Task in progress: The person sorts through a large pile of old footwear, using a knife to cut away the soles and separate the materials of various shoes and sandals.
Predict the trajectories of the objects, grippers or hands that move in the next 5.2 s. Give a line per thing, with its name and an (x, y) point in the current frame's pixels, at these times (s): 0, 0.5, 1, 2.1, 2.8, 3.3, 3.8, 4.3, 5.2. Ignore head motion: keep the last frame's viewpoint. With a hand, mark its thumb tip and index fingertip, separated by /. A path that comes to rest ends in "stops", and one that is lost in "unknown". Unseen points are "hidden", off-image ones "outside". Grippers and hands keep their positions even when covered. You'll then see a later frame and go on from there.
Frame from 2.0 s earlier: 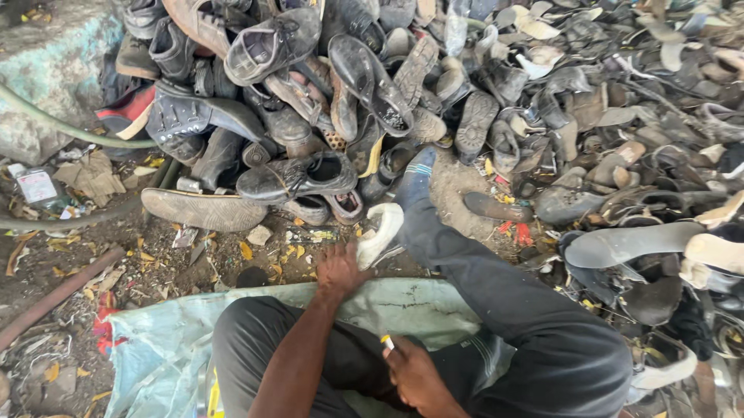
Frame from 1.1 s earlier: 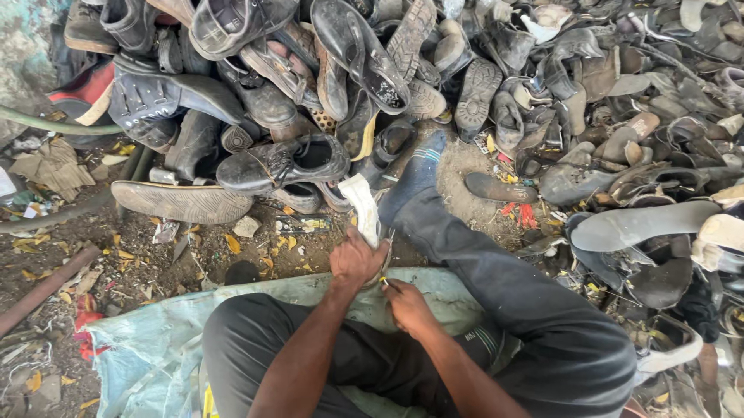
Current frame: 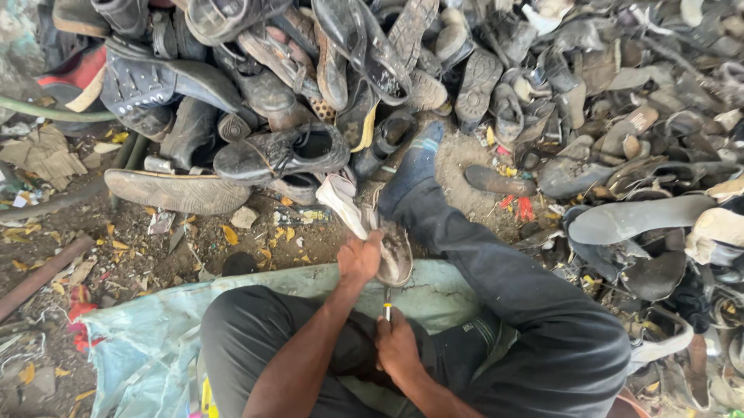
knife with yellow and black handle: (387, 308) (383, 302) (381, 289) (372, 223) (376, 242) (380, 249) (378, 263) (408, 301) (398, 297)
white shoe upper: (348, 212) (342, 216) (344, 226) (335, 239) (333, 247) (327, 247) (314, 247) (307, 258) (525, 140)
left hand: (377, 234)/(368, 231) (371, 243)/(371, 240) (362, 237)/(370, 239) (359, 224)/(348, 223) (357, 228)/(346, 227) (353, 229)/(343, 223) (349, 231)/(338, 226) (341, 231)/(329, 224) (442, 208)/(433, 173)
right hand: (381, 316)/(380, 318) (373, 310)/(374, 314) (375, 291)/(372, 293) (384, 238)/(377, 222) (387, 260)/(383, 245) (389, 275)/(380, 252) (387, 279)/(380, 267) (416, 303)/(408, 290) (406, 309)/(410, 299)

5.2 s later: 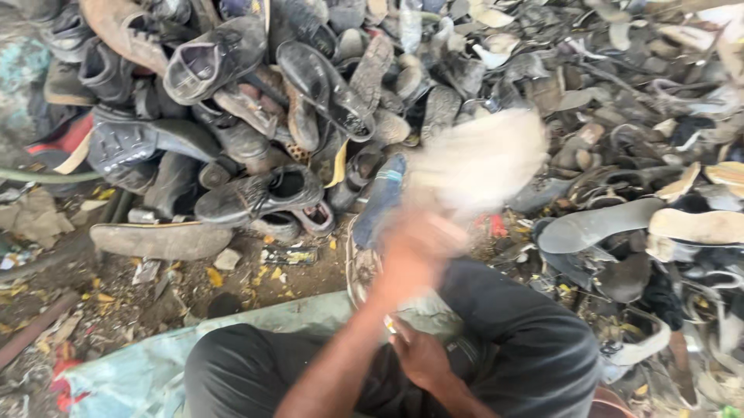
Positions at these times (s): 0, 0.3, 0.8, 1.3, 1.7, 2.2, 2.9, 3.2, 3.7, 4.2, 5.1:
knife with yellow and black handle: (391, 326) (411, 304) (407, 291) (406, 293) (395, 301) (401, 290) (407, 287) (416, 280) (416, 287) (389, 302) (382, 301)
worn brown sole with white rim: (362, 265) (362, 265) (367, 267) (176, 341) hidden hidden hidden hidden hidden hidden hidden
black lace-up shoe: (259, 196) (259, 196) (259, 196) (259, 196) (259, 196) (258, 196) (317, 266) (351, 273) (310, 268) (334, 247) (334, 249)
left hand: (411, 237)/(400, 205) (366, 266)/(348, 264) (354, 289)/(352, 293) outside/(127, 405) (188, 356)/(170, 353) (318, 202)/(309, 210) (353, 312)/(341, 306) (338, 320)/(338, 316) (310, 300)/(310, 301) (328, 275)/(328, 263) (331, 274)/(325, 267)
right hand: (399, 338)/(403, 328) (410, 317)/(415, 301) (406, 312)/(412, 296) (406, 312)/(409, 295) (397, 318)/(400, 302) (402, 309)/(406, 294) (408, 307)/(410, 292) (413, 301)/(413, 287) (416, 308)/(416, 291) (395, 320)/(396, 298) (387, 320)/(388, 299)

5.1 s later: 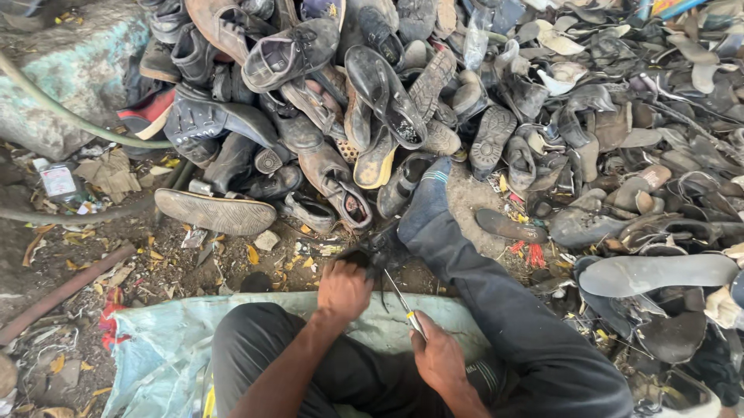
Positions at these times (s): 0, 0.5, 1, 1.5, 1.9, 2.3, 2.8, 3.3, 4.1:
knife with yellow and black handle: (410, 312) (379, 284) (390, 304) (390, 306) (388, 308) (378, 295) (374, 305) (378, 344) (381, 306)
black lace-up shoe: (374, 252) (374, 254) (375, 253) (378, 256) (377, 254) (376, 255) (377, 254) (377, 259) (387, 263)
left hand: (365, 276)/(360, 268) (360, 289)/(360, 288) (361, 284)/(361, 285) (364, 280)/(362, 277) (362, 275)/(360, 266) (361, 274)/(360, 268) (362, 275)/(359, 266) (368, 282)/(362, 276) (385, 287)/(377, 281)
right hand: (412, 332)/(417, 311) (390, 311)/(387, 281) (396, 327)/(399, 300) (391, 325)/(395, 302) (389, 327)/(394, 304) (377, 311)/(379, 296) (373, 321)/(367, 318) (379, 359)/(372, 354) (378, 316)/(373, 319)

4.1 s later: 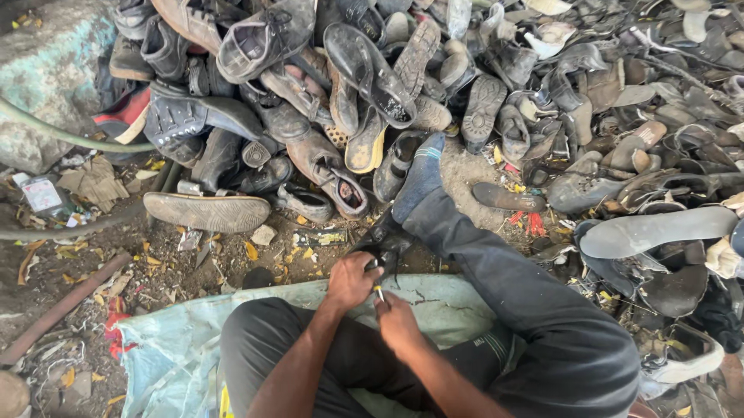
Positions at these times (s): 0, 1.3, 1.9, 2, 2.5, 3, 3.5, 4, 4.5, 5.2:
knife with yellow and black handle: (379, 290) (380, 315) (375, 326) (366, 349) (410, 334) (413, 325) (429, 300) (415, 285) (408, 286) (388, 274)
black lace-up shoe: (381, 246) (396, 262) (399, 267) (403, 266) (393, 270) (365, 278) (355, 235) (354, 237) (349, 235) (355, 237)
left hand: (381, 271)/(373, 265) (382, 258)/(379, 257) (379, 254)/(381, 255) (380, 254)/(383, 257) (359, 288)/(378, 274) (391, 306)/(386, 299) (407, 250)/(396, 243) (402, 245)/(395, 248) (389, 237)/(388, 239) (362, 231)/(360, 228)
right hand: (377, 300)/(372, 304) (371, 332)/(370, 339) (366, 335)/(363, 335) (366, 319)/(360, 319) (402, 350)/(401, 343) (408, 333)/(406, 333) (429, 317)/(424, 319) (415, 295)/(412, 288) (408, 294)/(408, 289) (386, 285)/(388, 280)

